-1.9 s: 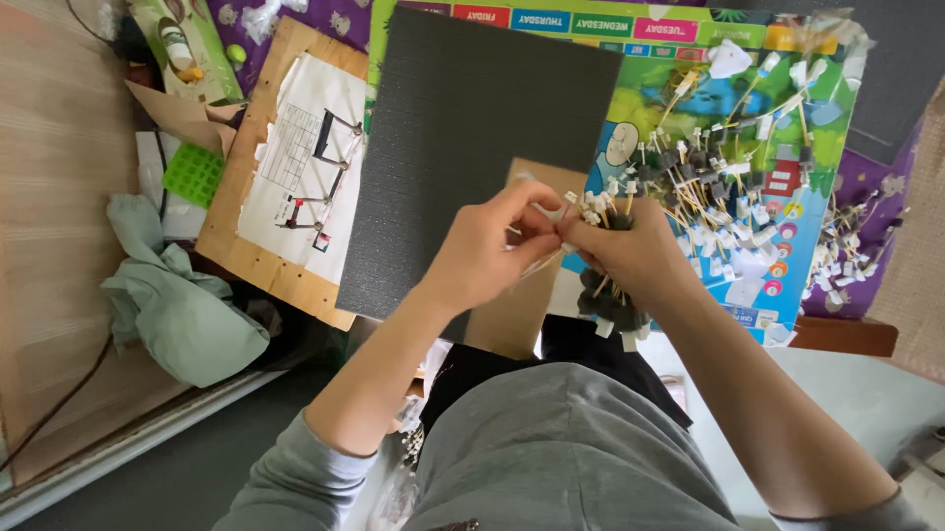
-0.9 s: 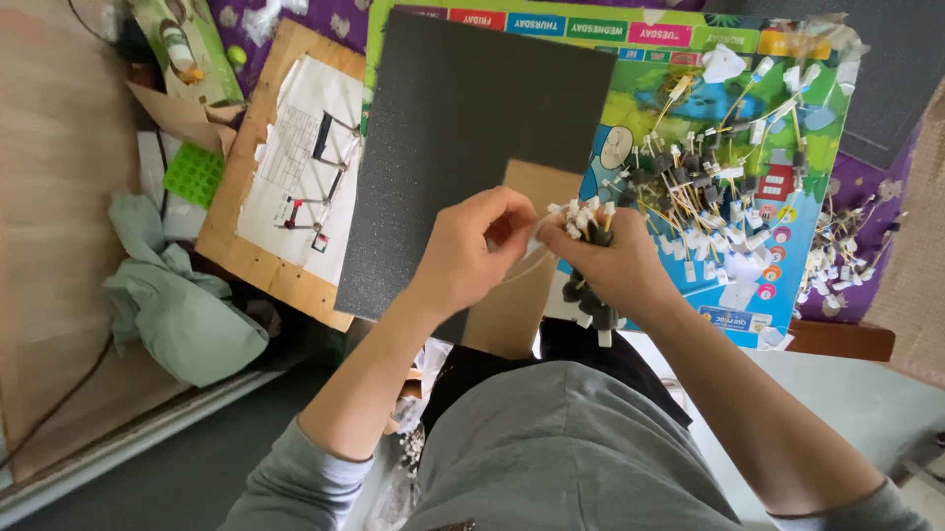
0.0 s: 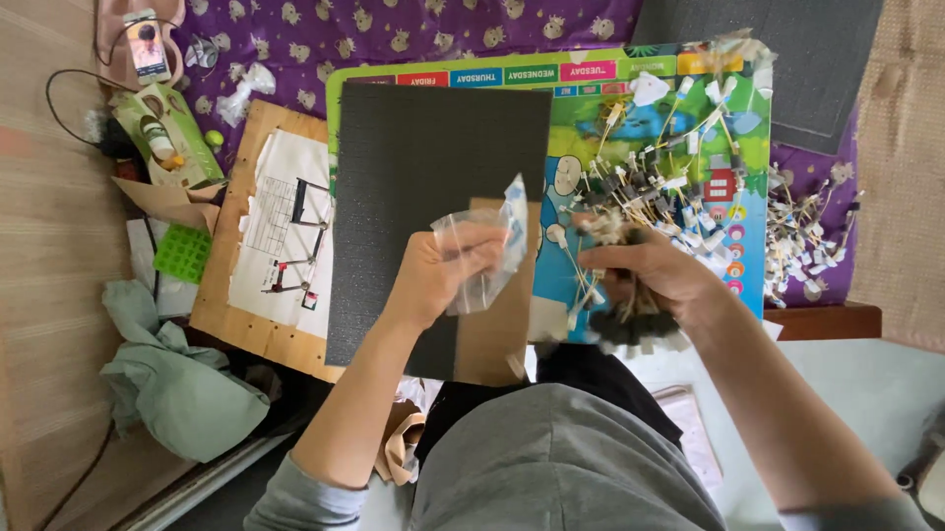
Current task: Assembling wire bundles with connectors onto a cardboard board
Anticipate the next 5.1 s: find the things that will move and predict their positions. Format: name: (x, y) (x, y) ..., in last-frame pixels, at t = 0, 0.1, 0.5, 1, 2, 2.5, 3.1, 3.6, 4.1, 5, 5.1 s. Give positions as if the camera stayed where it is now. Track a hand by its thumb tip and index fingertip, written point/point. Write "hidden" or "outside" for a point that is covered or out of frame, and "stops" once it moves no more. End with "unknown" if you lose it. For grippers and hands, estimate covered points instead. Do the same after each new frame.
small clear plastic bag: (484, 248) (495, 250) (505, 245) (499, 246) (216, 272) (256, 257) stops
bundle of foam-wrapped wires: (628, 280) (605, 291) (582, 293) (587, 291) (551, 267) (465, 314) (567, 323) (572, 312) (575, 324) stops
yellow wire with white connectors: (579, 307) (581, 327) (532, 323) (553, 323) (473, 239) (369, 351) (463, 356) (497, 294) (508, 299) (501, 348) (501, 351)
black foam strip: (485, 269) (485, 269) (485, 269) (485, 269) (485, 269) (485, 269) (485, 269) (485, 269) (485, 269) (515, 247) (508, 253)
left hand: (494, 252)/(502, 237) (499, 253)/(506, 240) (492, 262)/(495, 251) (474, 249)/(479, 253) (224, 282)/(228, 284) (381, 283)/(386, 274) (504, 290)/(513, 281) (509, 301)/(516, 283) (512, 310)/(513, 290) (511, 253)/(515, 239) (514, 254)/(515, 244)
right hand: (581, 263)/(586, 259) (562, 269)/(577, 278) (542, 257)/(543, 264) (556, 256)/(555, 265) (524, 227)/(526, 234) (422, 292)/(429, 296) (515, 284)/(518, 293) (529, 258)/(531, 258) (524, 283)/(529, 284) (523, 324)/(530, 276) (514, 327)/(529, 273)

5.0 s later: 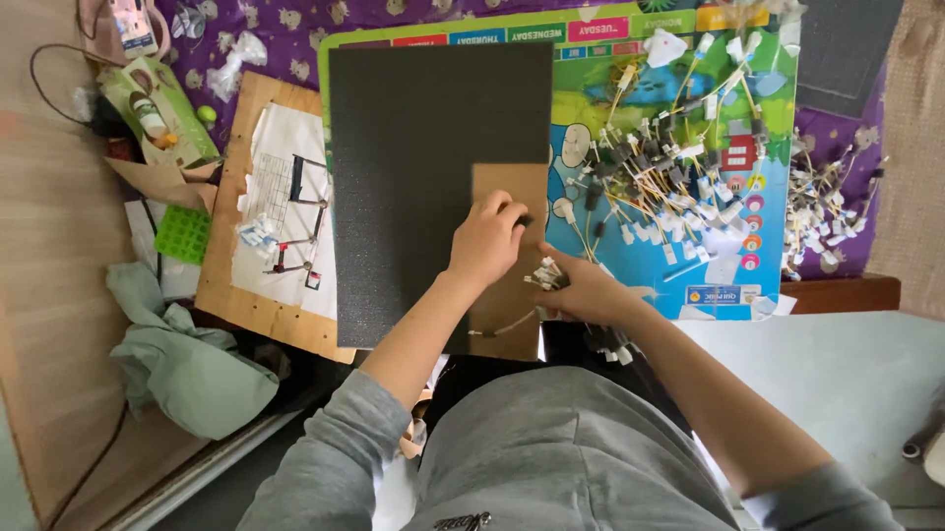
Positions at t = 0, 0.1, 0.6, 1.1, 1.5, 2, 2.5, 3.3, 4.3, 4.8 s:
bundle of foam-wrapped wires: (579, 302) (579, 303) (601, 285) (629, 305) (633, 313) (640, 338) (643, 330) (623, 306) (624, 304) (726, 293)
yellow wire with white connectors: (509, 326) (510, 329) (507, 288) (502, 212) (504, 220) (475, 316) (513, 328) (484, 222) (572, 311) hidden
black foam strip: (523, 221) (516, 227) (501, 284) (541, 283) (531, 313) (544, 288) (552, 280) (557, 239) (570, 329) hidden
left hand: (519, 228)/(523, 212) (522, 229)/(523, 218) (519, 265)/(515, 201) (563, 262)/(537, 203) (556, 263)/(521, 260) (532, 283)/(543, 258) (538, 264)/(553, 201) (547, 258)/(553, 249) (564, 320)/(553, 313) (559, 230)/(580, 220)
right hand: (532, 301)/(539, 251) (523, 305)/(537, 248) (558, 251)/(565, 254) (573, 273)/(584, 246) (558, 290)/(569, 261) (603, 303)/(602, 291) (576, 322)/(588, 309) (585, 264)/(595, 255) (609, 231)/(594, 206) (696, 238)/(685, 226)

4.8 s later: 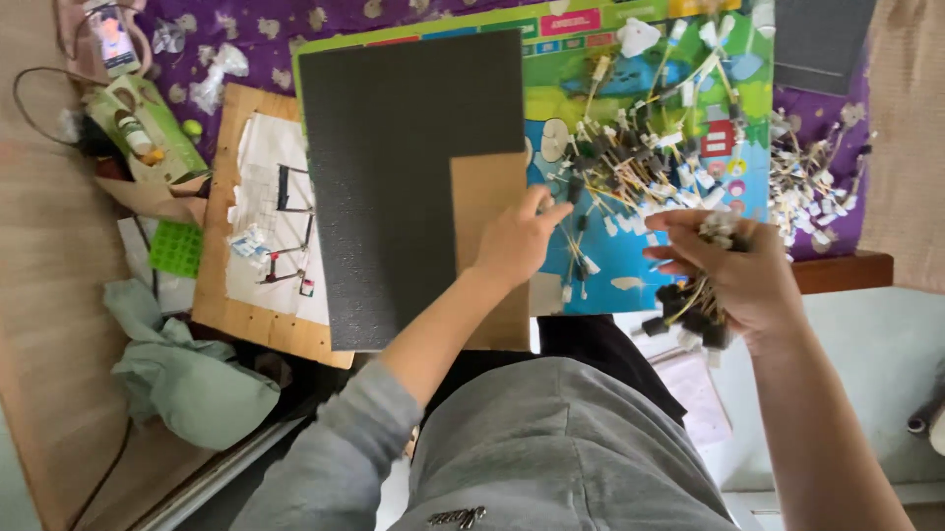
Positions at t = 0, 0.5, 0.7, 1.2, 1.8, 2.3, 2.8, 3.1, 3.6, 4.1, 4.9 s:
bundle of foam-wrapped wires: (704, 283) (605, 279) (589, 288) (545, 287) (549, 289) (554, 290) (570, 284) (585, 311) (559, 310) (566, 296) (562, 305)
yellow wire with white connectors: (573, 243) (562, 246) (539, 243) (495, 238) (499, 240) (503, 237) (521, 248) (501, 267) (496, 237) (491, 204) (471, 228)
black foam strip: hidden hidden hidden hidden (509, 139) (448, 130) (507, 189) (484, 234) (477, 271) (450, 220) (508, 267)
left hand: (541, 227)/(562, 216) (569, 256)/(576, 229) (522, 182)/(529, 169) (516, 137)/(517, 112) (505, 130)/(492, 130) (426, 106)/(426, 111) (511, 200)/(506, 191) (482, 225)/(481, 224) (481, 253)/(480, 265) (470, 237)/(461, 226) (524, 245)/(510, 267)
right hand: (672, 229)/(662, 218) (556, 236)/(578, 268) (546, 256)/(535, 233) (509, 289)/(501, 224) (514, 287)/(508, 226) (514, 278)/(508, 224) (533, 272)/(511, 201) (547, 317)/(503, 245) (513, 311)/(494, 199) (528, 254)/(534, 233) (516, 291)/(531, 274)

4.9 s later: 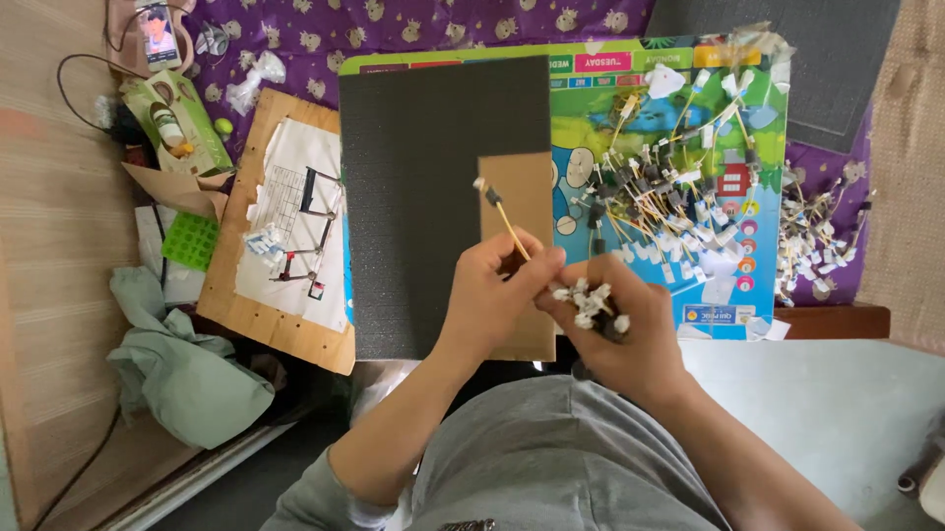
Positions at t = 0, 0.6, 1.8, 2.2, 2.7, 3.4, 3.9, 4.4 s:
bundle of foam-wrapped wires: (594, 313) (642, 336) (617, 324) (618, 319) (610, 328) (649, 307) (668, 325) (638, 318)
yellow wire with white connectors: (511, 233) (501, 295) (501, 242) (491, 262) (478, 305) hidden hidden hidden
yellow wire with white connectors: hidden hidden hidden hidden hidden (598, 257) (592, 261) (558, 249)
black foam strip: (543, 273) (570, 301) (561, 247) (562, 258) (551, 275) hidden hidden hidden
left hand: (561, 253)/(544, 274) (541, 268)/(572, 286) (571, 278)/(566, 252) (561, 287)/(558, 237) (555, 295)/(549, 251) (595, 265)/(593, 274) (604, 222)/(587, 239) (532, 199)/(527, 203)
right hand: (549, 296)/(565, 282) (607, 292)/(595, 282) (592, 259)/(585, 256) (587, 255)/(584, 257) (578, 255)/(571, 290) (640, 251)/(638, 239) (625, 282)/(632, 293) (582, 282)/(591, 299)

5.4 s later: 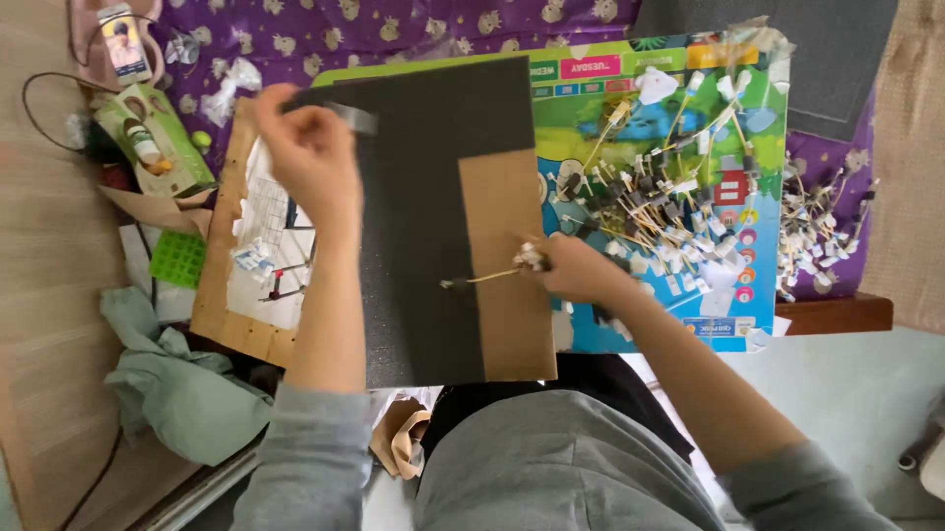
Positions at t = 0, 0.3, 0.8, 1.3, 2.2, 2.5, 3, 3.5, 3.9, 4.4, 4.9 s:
bundle of foam-wrapped wires: (569, 283) (600, 316) (621, 331) (611, 336) (603, 353) (596, 354) (590, 350) (628, 376) (630, 357) (615, 355) (614, 358)
yellow wire with white connectors: (490, 276) (498, 264) (513, 240) (483, 250) (491, 242) (486, 243) (466, 265) (474, 357) (486, 307) (501, 247) (486, 272)
black foam strip: (332, 109) (518, 245) (563, 280) (518, 290) (535, 275) (539, 275) (532, 312) (534, 319) (563, 314) (572, 283) (564, 290)
left hand: (352, 124)/(330, 105) (530, 247)/(529, 201) (554, 294)/(556, 295) (534, 272)/(537, 281) (537, 288)/(531, 299) (541, 288)/(536, 296) (543, 280)/(536, 305) (510, 302)/(537, 278) (553, 307)/(563, 277) (559, 316)/(565, 311) (562, 320)/(568, 267)
right hand: (526, 277)/(517, 241) (579, 281)/(563, 265) (583, 272)/(570, 260) (560, 294)/(564, 265) (562, 290)/(560, 273) (565, 291)/(563, 278) (548, 312)/(552, 297) (587, 338)/(579, 323) (578, 317)/(582, 311) (601, 297)/(595, 284) (586, 308)/(588, 293)

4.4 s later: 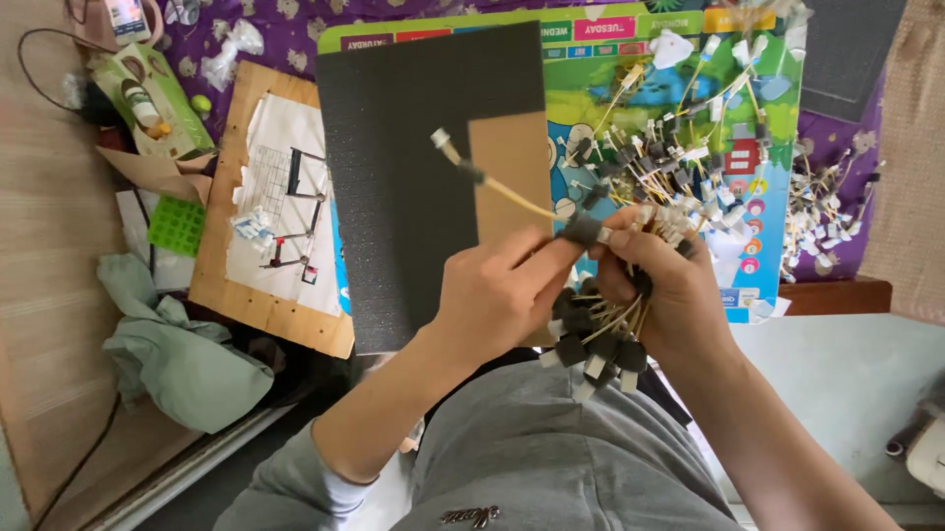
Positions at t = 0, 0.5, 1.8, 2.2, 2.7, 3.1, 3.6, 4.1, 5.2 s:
bundle of foam-wrapped wires: (623, 302) (623, 303) (625, 307) (669, 311) (614, 278) (560, 246) (562, 246) (564, 243) (598, 256)
yellow wire with white connectors: (511, 193) (497, 216) (598, 331) hidden hidden hidden hidden hidden hidden
yellow wire with white connectors: hidden hidden (576, 227) (579, 237) (522, 272) (505, 272) (503, 263) (505, 259) (509, 282)
black foam strip: hidden hidden hidden hidden hidden hidden (509, 60) (449, 19) (552, 151)
left hand: (568, 262)/(575, 257) (573, 263)/(579, 210) (588, 333)/(571, 328) (572, 251)/(583, 251) (533, 123)/(530, 111) (531, 96)/(531, 90) (511, 64)/(509, 55) (473, 41)/(471, 44) (543, 160)/(557, 137)
right hand: (611, 244)/(605, 233) (597, 253)/(599, 239) (602, 262)/(603, 222) (634, 264)/(633, 259) (569, 249)/(560, 213) (537, 237)/(528, 166) (536, 229)/(530, 157) (533, 231)/(533, 165) (560, 239)/(555, 159)

